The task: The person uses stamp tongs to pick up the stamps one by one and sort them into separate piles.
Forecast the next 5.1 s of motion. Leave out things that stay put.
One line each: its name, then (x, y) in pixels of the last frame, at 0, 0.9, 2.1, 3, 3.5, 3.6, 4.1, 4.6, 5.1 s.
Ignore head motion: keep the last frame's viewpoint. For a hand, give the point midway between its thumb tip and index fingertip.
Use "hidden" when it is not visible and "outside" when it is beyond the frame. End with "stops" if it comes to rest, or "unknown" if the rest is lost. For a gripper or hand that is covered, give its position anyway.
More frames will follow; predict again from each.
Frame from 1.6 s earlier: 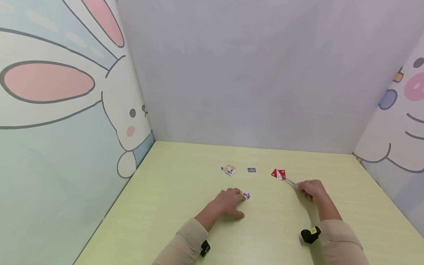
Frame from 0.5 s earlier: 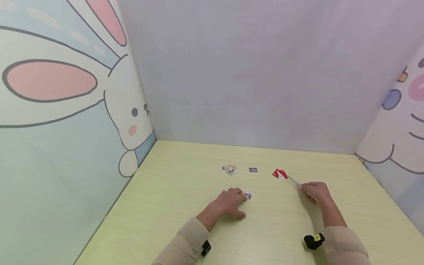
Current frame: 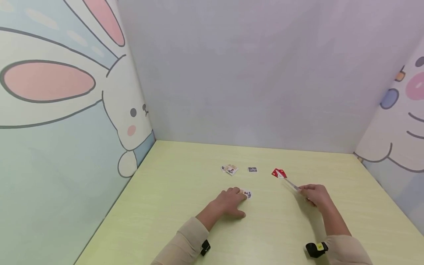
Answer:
metal stamp tongs: (293, 185) (280, 191) (262, 193) (259, 191) (258, 193) (258, 193) (259, 195) (263, 192) (265, 193)
right hand: (302, 194) (288, 198) (272, 199) (267, 196) (266, 197) (266, 198) (268, 199) (273, 197) (274, 199)

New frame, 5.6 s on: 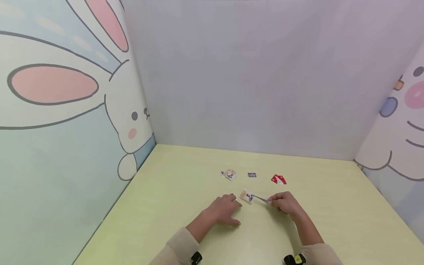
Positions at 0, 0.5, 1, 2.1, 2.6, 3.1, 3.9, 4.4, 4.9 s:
metal stamp tongs: (262, 199) (257, 197) (251, 193) (247, 184) (244, 179) (242, 179) (243, 176) (245, 181) (245, 188)
cream illustrated stamp: (247, 197) (242, 195) (237, 190) (233, 179) (231, 175) stops
left hand: (241, 220) (237, 222) (231, 222) (225, 221) (228, 219) (227, 218) unknown
right hand: (272, 206) (266, 204) (260, 199) (254, 189) (251, 185) (249, 184) (249, 183) (251, 188) (252, 195)

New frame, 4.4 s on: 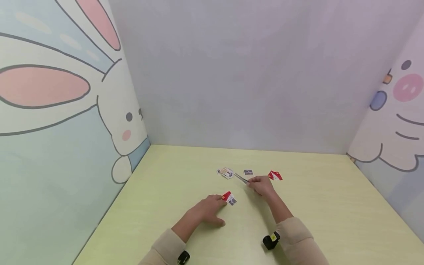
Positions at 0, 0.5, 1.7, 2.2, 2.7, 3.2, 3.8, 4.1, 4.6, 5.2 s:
metal stamp tongs: (242, 179) (243, 186) (242, 197) (242, 198) (244, 194) (246, 193) (257, 195) (261, 195) (268, 195) (276, 192)
red and white stamp: (228, 197) (228, 197) (228, 197) (227, 196) (229, 193) (232, 191) (243, 191) (247, 192) (254, 190) (262, 186)
left hand: (226, 217) (226, 216) (226, 215) (227, 216) (228, 216) (230, 216) (235, 215) stops
right hand: (249, 186) (250, 193) (249, 202) (250, 202) (253, 199) (255, 199) (266, 201) (271, 203) (277, 203) (285, 201)

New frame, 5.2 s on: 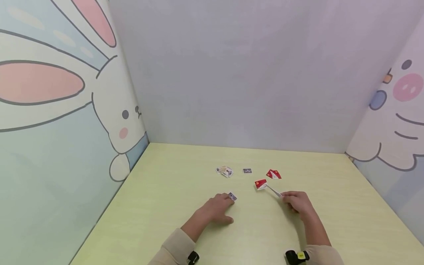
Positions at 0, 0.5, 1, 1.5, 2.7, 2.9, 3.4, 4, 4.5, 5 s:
metal stamp tongs: (275, 191) (285, 189) (290, 185) (289, 184) (285, 186) (280, 187) (270, 190) (257, 194) (253, 194) (249, 194)
red and white stamp: (261, 185) (271, 180) (276, 176) stops
right hand: (284, 200) (293, 197) (299, 193) (298, 191) (293, 195) (289, 196) (278, 197) (266, 200) (261, 200) (257, 200)

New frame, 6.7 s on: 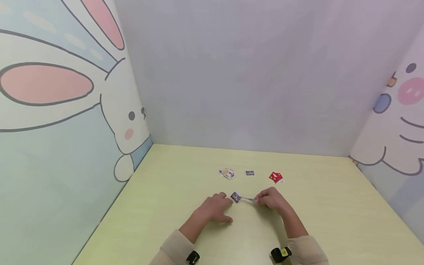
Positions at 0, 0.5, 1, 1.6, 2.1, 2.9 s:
metal stamp tongs: (250, 199) (252, 198) (256, 193) (261, 186) (260, 182) (262, 178)
small blue-gray stamp: (236, 197) (239, 195) (245, 189) (250, 181) (248, 176) (249, 175)
left hand: (232, 216) (232, 213) (234, 208) (239, 205) (241, 202) (239, 199)
right hand: (257, 204) (261, 203) (266, 199) (269, 192) (268, 187) (271, 186)

